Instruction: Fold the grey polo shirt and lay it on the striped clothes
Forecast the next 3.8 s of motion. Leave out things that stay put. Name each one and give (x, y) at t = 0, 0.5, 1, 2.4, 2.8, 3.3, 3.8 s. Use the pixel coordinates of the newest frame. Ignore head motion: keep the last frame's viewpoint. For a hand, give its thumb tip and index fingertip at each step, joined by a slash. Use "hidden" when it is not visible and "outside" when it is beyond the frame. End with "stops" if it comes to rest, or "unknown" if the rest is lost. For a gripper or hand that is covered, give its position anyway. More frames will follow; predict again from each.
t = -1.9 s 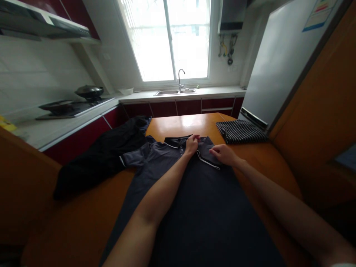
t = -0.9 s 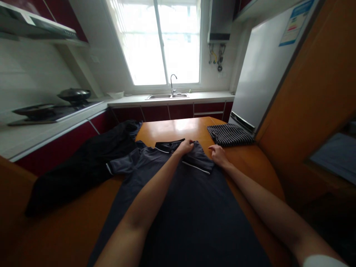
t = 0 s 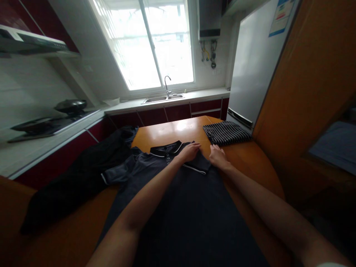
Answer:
grey polo shirt: (181, 202) (181, 205) (182, 207) (181, 210) stops
left hand: (197, 149)/(202, 146) (196, 150)/(197, 144) (195, 150)/(194, 145) (195, 151)/(199, 146) (196, 152)/(197, 146) (195, 152)/(197, 146) (209, 164)/(212, 158)
right hand: (211, 154)/(210, 146) (196, 159)/(197, 151) (197, 160)/(198, 151) (190, 167)/(194, 155) (212, 155)/(210, 155) (217, 165)/(214, 164) (219, 158)/(219, 159)

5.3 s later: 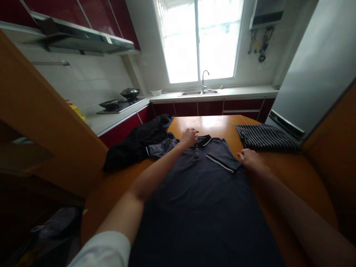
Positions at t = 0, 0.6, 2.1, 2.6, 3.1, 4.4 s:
left hand: (196, 136)/(198, 133) (149, 147)/(151, 148) (165, 157)/(168, 157) (161, 169)/(168, 160) (155, 165)/(157, 164) (153, 164)/(154, 165)
right hand: (237, 155)/(239, 158) (184, 153)/(182, 152) (183, 152)/(178, 148) (184, 152)/(180, 149) (181, 155)/(178, 155) (173, 140)/(172, 140)

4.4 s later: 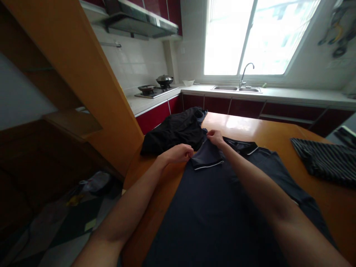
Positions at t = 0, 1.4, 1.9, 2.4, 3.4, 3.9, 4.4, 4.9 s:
left hand: (189, 159)/(190, 161) (203, 140)/(204, 137) (209, 141)/(206, 138) (206, 133)/(205, 132) (194, 136)/(197, 132) (201, 143)/(200, 141) (218, 134)/(215, 135) (221, 140)/(222, 139)
right hand: (208, 137)/(206, 135) (267, 144)/(263, 143) (267, 154)/(270, 155) (274, 150)/(276, 153) (280, 153)/(280, 151) (279, 154)/(279, 151) (278, 152)/(280, 148) (275, 151)/(274, 146)

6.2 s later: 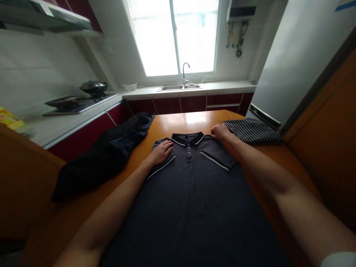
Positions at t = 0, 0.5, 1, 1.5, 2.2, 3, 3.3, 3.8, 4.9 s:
grey polo shirt: (190, 194) (191, 195) (191, 195) (191, 199) (198, 199) (194, 202) stops
left hand: (173, 148)/(174, 143) (173, 148)/(174, 142) (157, 140)/(157, 137) (168, 148)/(169, 142) (147, 154)/(150, 149) (169, 170)/(172, 156) (170, 170)/(173, 157) (170, 170)/(173, 158) (168, 147)/(163, 141)
right hand: (211, 135)/(212, 136) (211, 133)/(211, 131) (228, 133)/(223, 130) (210, 150)/(208, 142) (213, 149)/(210, 142) (204, 155)/(206, 154) (206, 155)/(208, 155) (208, 155)/(209, 158) (212, 145)/(215, 138)

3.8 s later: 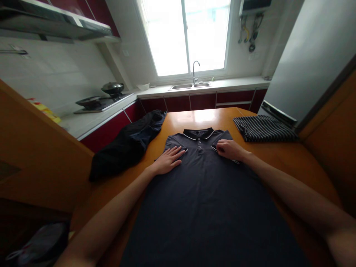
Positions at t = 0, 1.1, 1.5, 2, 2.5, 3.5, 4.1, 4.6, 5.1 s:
left hand: (182, 161)/(185, 151) (180, 141)/(175, 136) (184, 144)/(183, 137) (183, 143)/(179, 137) (180, 141)/(177, 135) (187, 145)/(183, 138) (189, 135)/(188, 128) (184, 137)/(190, 135) (186, 144)/(193, 139)
right hand: (218, 149)/(218, 152) (222, 140)/(224, 133) (221, 140)/(224, 133) (221, 140)/(224, 133) (223, 140)/(226, 133) (214, 146)/(213, 139) (210, 134)/(208, 126) (214, 135)/(210, 134) (213, 143)/(207, 139)

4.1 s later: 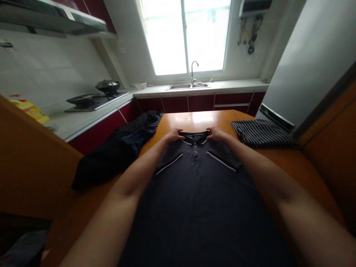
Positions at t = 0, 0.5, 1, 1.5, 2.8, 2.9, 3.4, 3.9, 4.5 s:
left hand: (185, 139)/(184, 131) (180, 141)/(186, 139) (181, 149)/(188, 143) (190, 142)/(192, 139) (184, 145)/(187, 143) (189, 142)/(190, 138) (200, 150)/(203, 142) (189, 143)/(180, 137) (189, 143)/(187, 135)
right hand: (207, 138)/(205, 129) (211, 139)/(207, 138) (210, 148)/(204, 144) (207, 136)/(203, 133) (208, 145)/(202, 140) (206, 146)/(202, 141) (198, 143)/(197, 136) (198, 145)/(199, 137) (210, 138)/(217, 135)

